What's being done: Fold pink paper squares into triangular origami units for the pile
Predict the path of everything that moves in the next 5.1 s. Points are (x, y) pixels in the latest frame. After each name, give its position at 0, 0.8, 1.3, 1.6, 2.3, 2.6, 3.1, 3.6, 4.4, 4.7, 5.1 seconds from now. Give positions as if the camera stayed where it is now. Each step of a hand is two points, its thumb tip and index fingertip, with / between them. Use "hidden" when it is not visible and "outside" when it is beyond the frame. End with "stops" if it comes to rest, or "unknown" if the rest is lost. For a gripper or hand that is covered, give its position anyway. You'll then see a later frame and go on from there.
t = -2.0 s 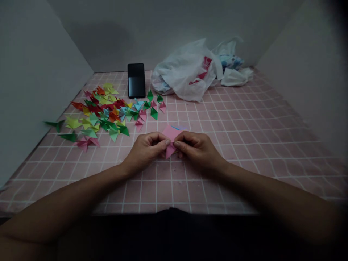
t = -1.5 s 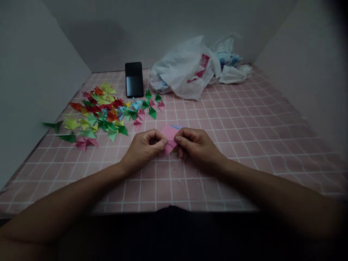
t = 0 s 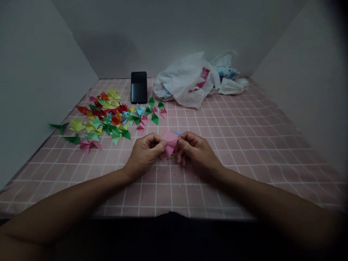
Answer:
right hand: (174, 141)/(177, 148) (172, 148)/(178, 153) (175, 146)/(181, 151) (175, 146)/(180, 152) (175, 147)/(180, 152) (175, 147)/(179, 152) (175, 147)/(179, 153) (174, 148)/(179, 153) (173, 147)/(177, 153) (172, 148)/(176, 155) (171, 152)/(177, 159)

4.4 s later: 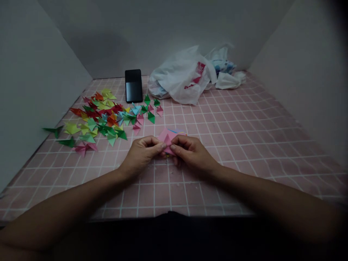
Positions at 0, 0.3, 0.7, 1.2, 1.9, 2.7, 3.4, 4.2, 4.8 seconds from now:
pink origami paper being folded: (168, 145) (169, 147) (167, 151) (166, 153) (167, 153) (166, 155) (173, 152) (168, 141) (168, 142)
left hand: (168, 143)/(163, 151) (171, 145)/(164, 152) (168, 142)/(166, 148) (168, 145)/(166, 147) (168, 144)/(166, 148) (167, 141)/(162, 151) (172, 149)/(169, 156) (169, 144)/(162, 151) (168, 140)/(163, 146)
right hand: (169, 146)/(173, 152) (168, 146)/(173, 154) (167, 151)/(174, 158) (167, 152)/(173, 159) (167, 152)/(172, 159) (167, 154)/(171, 161) (169, 145)/(176, 153) (165, 150)/(175, 156) (170, 143)/(173, 149)

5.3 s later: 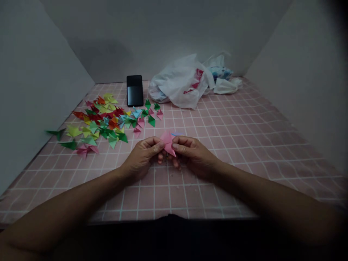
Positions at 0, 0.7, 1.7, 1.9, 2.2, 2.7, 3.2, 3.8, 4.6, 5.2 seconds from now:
pink origami paper being folded: (169, 146) (173, 149) (171, 146) (171, 148) (171, 148) (175, 150) (174, 155) (173, 157) (168, 151) (169, 144)
left hand: (167, 143)/(164, 150) (171, 151)/(165, 149) (168, 152)/(168, 149) (167, 153)/(167, 153) (166, 154)/(167, 158) (165, 156)/(167, 159) (169, 147)/(169, 152) (169, 150)/(166, 156) (168, 145)/(163, 151) (169, 149)/(165, 147)
right hand: (171, 146)/(174, 152) (174, 152)/(174, 156) (174, 151)/(177, 157) (173, 152)/(177, 158) (176, 151)/(177, 151) (180, 150)/(177, 148) (179, 151)/(171, 157) (175, 152)/(169, 156) (174, 149)/(172, 144) (175, 140)/(176, 139)

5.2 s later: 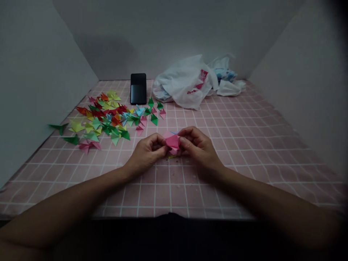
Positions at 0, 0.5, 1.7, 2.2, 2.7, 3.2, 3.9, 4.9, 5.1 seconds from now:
pink origami paper being folded: (172, 143) (172, 144) (171, 152) (170, 154) (172, 155) stops
left hand: (172, 148)/(167, 146) (173, 151)/(169, 146) (170, 148)/(167, 150) (170, 149)/(167, 150) (172, 151)/(171, 150) (172, 148)/(170, 151) (175, 150)/(170, 153) (176, 152)/(170, 155) (176, 153)/(170, 155)
right hand: (178, 139)/(179, 138) (175, 143)/(178, 146) (173, 148)/(174, 155) (173, 150)/(174, 156) (175, 148)/(175, 154) (173, 149)/(174, 153) (172, 150)/(174, 154) stops

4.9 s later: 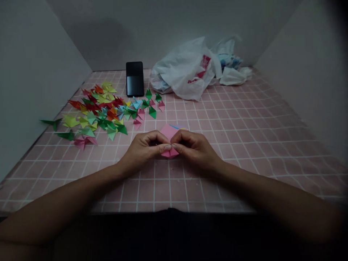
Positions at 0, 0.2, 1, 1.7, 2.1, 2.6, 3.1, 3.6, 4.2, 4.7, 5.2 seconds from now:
left hand: (175, 147)/(169, 149) (176, 147)/(169, 149) (170, 145)/(167, 148) (170, 146)/(165, 138) (172, 147)/(166, 138) (169, 145)/(163, 140) (169, 148)/(166, 146) (168, 141)/(158, 136) (169, 144)/(164, 137) (171, 143)/(164, 134) (168, 142)/(163, 135)
right hand: (169, 146)/(174, 150) (170, 146)/(174, 151) (168, 148)/(170, 152) (171, 147)/(174, 152) (170, 149)/(174, 154) (166, 148)/(171, 148) (169, 151)/(171, 157) (166, 152)/(169, 144) (167, 149)/(173, 152) (168, 147)/(175, 149) (166, 148)/(172, 150)

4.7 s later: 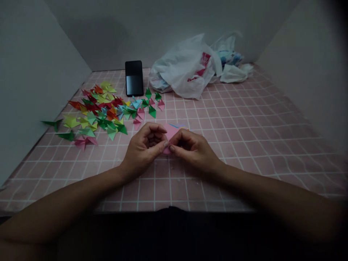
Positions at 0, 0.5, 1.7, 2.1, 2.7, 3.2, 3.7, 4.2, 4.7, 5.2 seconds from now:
pink origami paper being folded: (167, 148) (168, 146) (171, 146) (170, 143) (170, 140) (169, 144) (171, 151) (169, 148) (172, 139) (172, 142)
left hand: (170, 143)/(164, 133) (168, 142)/(162, 135) (168, 143)/(166, 148) (167, 138)/(161, 144) (169, 139)/(164, 145) (173, 142)/(165, 149) (171, 147)/(168, 153) (170, 142)/(166, 147) stops
right hand: (168, 147)/(175, 148) (166, 147)/(172, 150) (165, 145)/(172, 154) (169, 142)/(177, 151) (174, 139)/(179, 145) (170, 140)/(175, 148) (169, 144)/(175, 150) (166, 148)/(174, 154) (168, 144)/(172, 147) (166, 147)/(172, 151)

